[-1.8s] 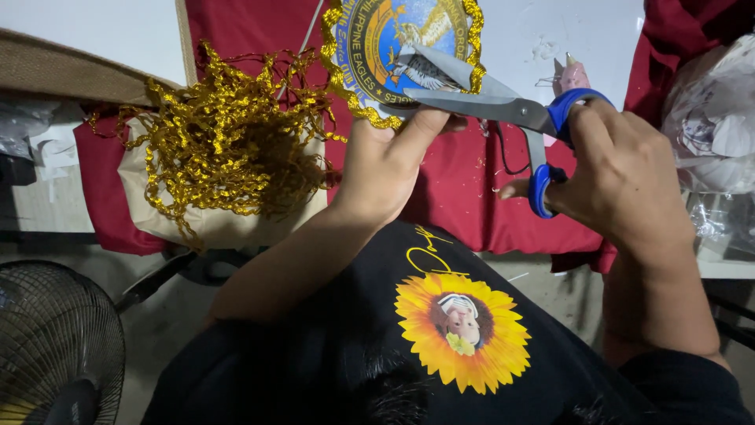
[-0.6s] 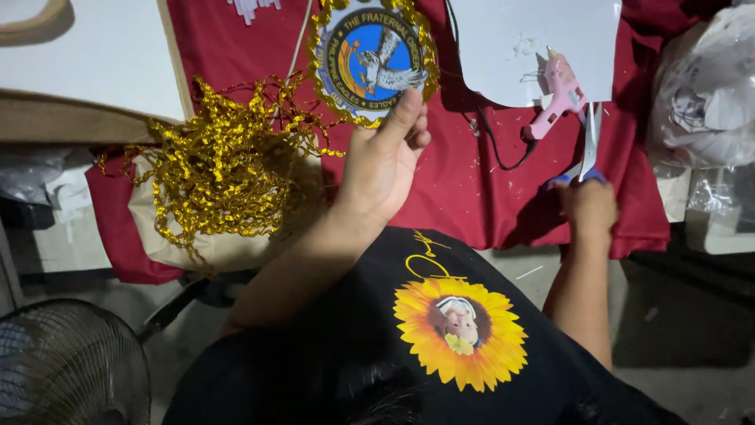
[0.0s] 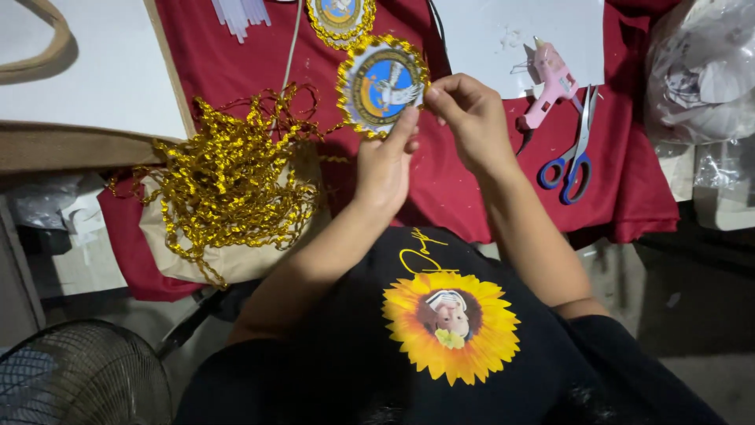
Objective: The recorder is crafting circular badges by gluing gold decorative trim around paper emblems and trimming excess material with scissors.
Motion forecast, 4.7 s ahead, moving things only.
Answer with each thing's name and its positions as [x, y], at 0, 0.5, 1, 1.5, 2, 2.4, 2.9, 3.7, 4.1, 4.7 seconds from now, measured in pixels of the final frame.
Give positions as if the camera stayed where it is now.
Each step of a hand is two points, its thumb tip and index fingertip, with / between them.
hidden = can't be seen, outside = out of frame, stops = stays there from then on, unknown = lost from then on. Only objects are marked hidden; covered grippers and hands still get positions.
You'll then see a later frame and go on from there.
round eagle badge with gold trim: [383, 87] [389, 96] [399, 96] [405, 136] [432, 163] [414, 148] [426, 165] [419, 166] stops
blue-handled scissors: [578, 150] [578, 150] [578, 150] [578, 150] [573, 160] [578, 163] [505, 188] [488, 171] stops
left hand: [407, 115]/[406, 109] [376, 119]/[379, 112] [384, 122]/[386, 112] [392, 134]/[391, 118] [416, 189]/[420, 182] [390, 154]/[383, 130] [401, 166]/[397, 130] [396, 169]/[399, 138] stops
right hand: [432, 93]/[428, 95] [481, 63]/[485, 81] [468, 95]/[467, 98] [450, 125]/[448, 126] [564, 180]/[584, 182] [562, 184]/[575, 183] [525, 284]/[475, 214] [510, 276]/[469, 210] [509, 270]/[477, 210] [512, 269]/[483, 208]

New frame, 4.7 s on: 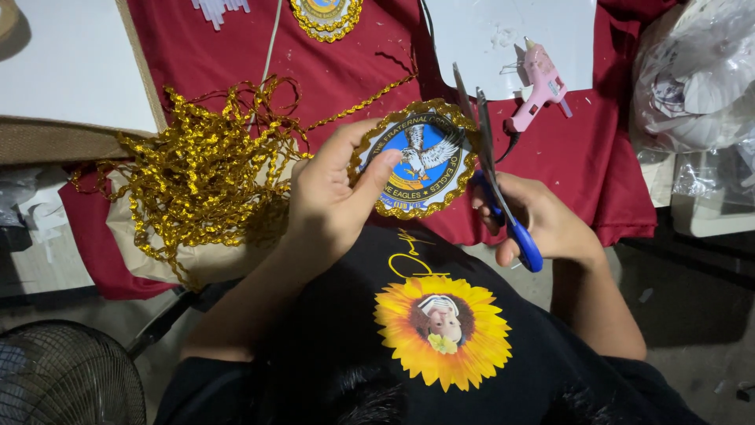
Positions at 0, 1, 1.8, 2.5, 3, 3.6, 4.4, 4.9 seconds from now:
blue-handled scissors: [486, 165] [488, 167] [498, 156] [492, 166] [495, 168] [494, 159] [503, 157] [504, 156]
right hand: [508, 267]/[479, 203] [500, 261]/[487, 203] [496, 232]/[497, 201] [505, 267]/[479, 202] [515, 271]/[480, 203] [488, 227]/[503, 201] [490, 251]/[527, 184] [496, 253]/[532, 182]

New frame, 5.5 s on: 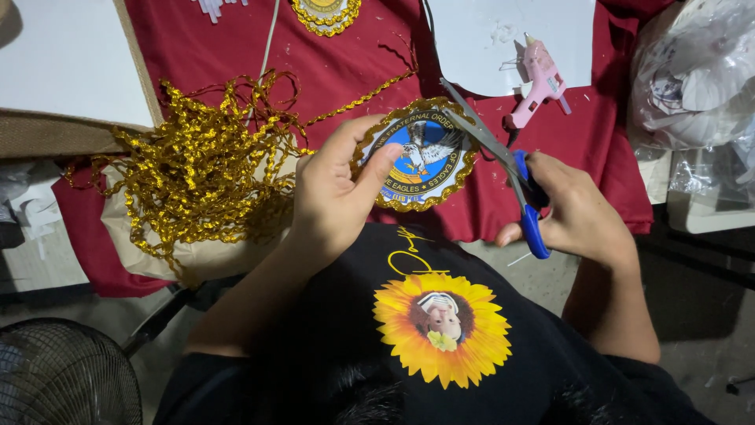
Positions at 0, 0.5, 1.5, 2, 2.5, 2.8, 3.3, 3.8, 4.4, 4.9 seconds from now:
round eagle badge with gold trim: [415, 155] [418, 152] [417, 155] [416, 153] [416, 156] [419, 153] [411, 142] [307, 93] [370, 130] [409, 149]
blue-handled scissors: [504, 155] [504, 158] [500, 160] [497, 156] [510, 159] [526, 158] [557, 153] [573, 166] [573, 131] [573, 131]
pink hot glue gun: [541, 77] [541, 77] [541, 77] [541, 77] [541, 77] [541, 77] [541, 77] [541, 77] [578, 79] [623, 73]
left hand: [393, 152]/[395, 122] [395, 151]/[396, 119] [395, 154]/[398, 122] [395, 151]/[396, 119] [393, 153]/[398, 125] [394, 150]/[399, 122] [388, 142]/[387, 112] [288, 105]/[262, 90] [354, 128]/[346, 107] [388, 150]/[383, 123]
right hand: [497, 246]/[534, 188] [494, 245]/[517, 190] [492, 260]/[517, 190] [492, 245]/[516, 191] [496, 260]/[512, 185] [497, 223]/[517, 184] [529, 184]/[537, 183] [545, 155]/[558, 171] [539, 105]/[557, 100] [564, 115]/[583, 93]

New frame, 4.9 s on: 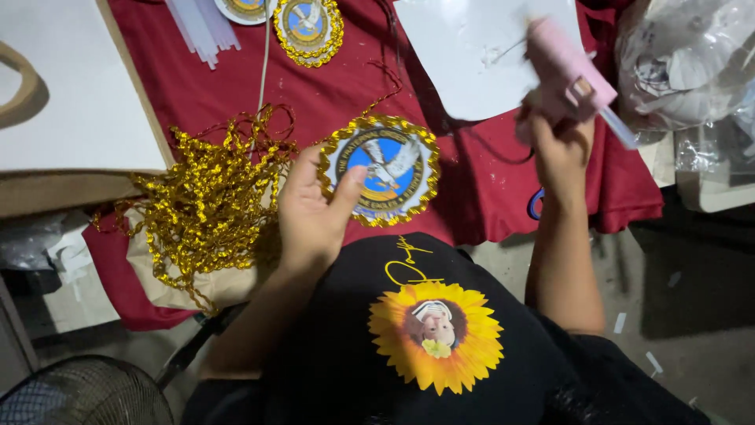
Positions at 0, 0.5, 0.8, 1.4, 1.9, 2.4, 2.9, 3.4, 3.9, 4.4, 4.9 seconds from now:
round eagle badge with gold trim: [379, 170] [376, 184] [370, 183] [370, 183] [365, 180] stops
pink hot glue gun: [569, 73] [496, 156] [496, 165] [495, 174] [500, 176] [503, 172] [495, 181] [507, 176] [502, 179] [500, 183] [512, 173]
left hand: [359, 173]/[351, 149] [360, 195]/[347, 165] [354, 193]/[341, 166] [355, 190]/[341, 165] [350, 187]/[336, 161] stops
right hand: [538, 116]/[554, 92] [487, 176]/[499, 145] [498, 183]/[510, 149] [498, 192]/[504, 164] [500, 192]/[509, 167] [501, 190]/[515, 156] [498, 196]/[511, 166] [505, 192]/[523, 157] [504, 197]/[516, 165] [509, 203]/[515, 173] [508, 188]/[526, 159]

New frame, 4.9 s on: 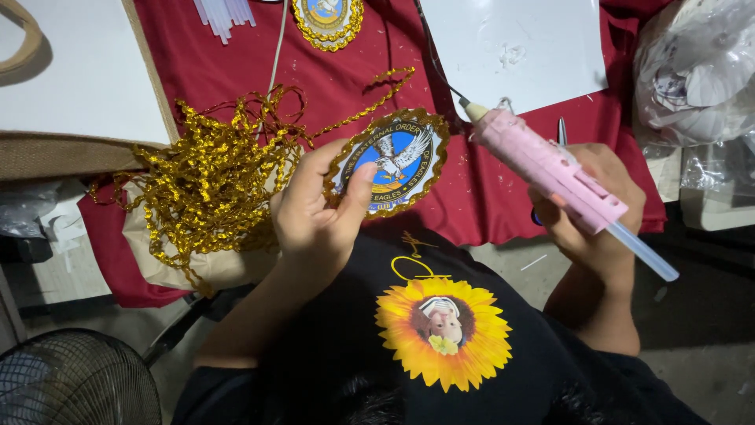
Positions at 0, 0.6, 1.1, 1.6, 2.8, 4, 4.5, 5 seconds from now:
round eagle badge with gold trim: [387, 163] [388, 163] [389, 162] [387, 160] [404, 171] [402, 144] [390, 135] [352, 141]
pink hot glue gun: [547, 169] [532, 177] [540, 176] [578, 146] [535, 94] stops
left hand: [370, 171]/[355, 143] [371, 169]/[357, 144] [371, 169]/[357, 142] [366, 162]/[356, 131] [380, 181]/[371, 154] [383, 145]/[379, 120] [371, 132]/[369, 109] [344, 149]/[378, 128]
right hand: [533, 186]/[554, 158] [523, 198]/[542, 163] [529, 198]/[549, 163] [549, 175]/[560, 161] [500, 159]/[490, 135] [475, 106]/[482, 88] [489, 68]/[495, 74] [553, 111]/[548, 110]

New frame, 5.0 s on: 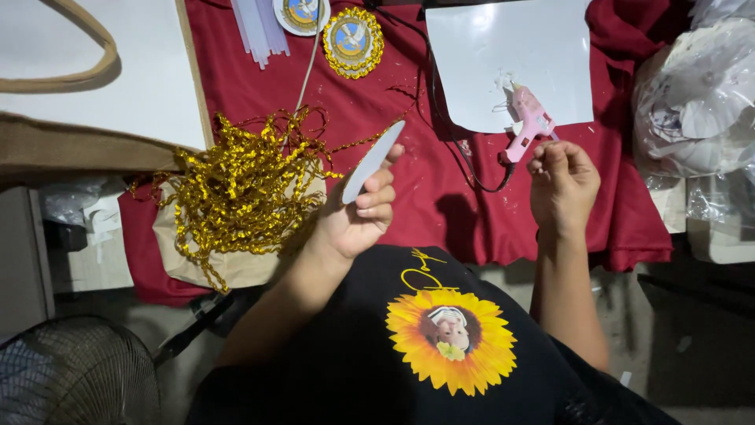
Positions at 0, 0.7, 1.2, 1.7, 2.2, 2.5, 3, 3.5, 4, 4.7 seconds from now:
round eagle badge with gold trim: [373, 162] [402, 168] [405, 173] [396, 154] [370, 116] [377, 103] [377, 90] [349, 41] [322, 48] [331, 76]
left hand: [365, 167]/[397, 152] [379, 166]/[403, 153] [370, 162]/[377, 139] [359, 152]/[362, 128] [342, 101]/[351, 95] [349, 89]/[353, 81] [344, 99]/[341, 86] [327, 59]/[325, 49] [332, 79]/[342, 75] [345, 99]/[368, 84]
right hand: [557, 148]/[552, 147] [473, 176]/[463, 170] [452, 159]/[446, 148] [488, 123]/[486, 127] [476, 165]/[472, 167] [431, 136]/[428, 146] [400, 107]/[410, 92] [410, 169]/[409, 167] [420, 162]/[415, 158] [407, 124]/[400, 114]

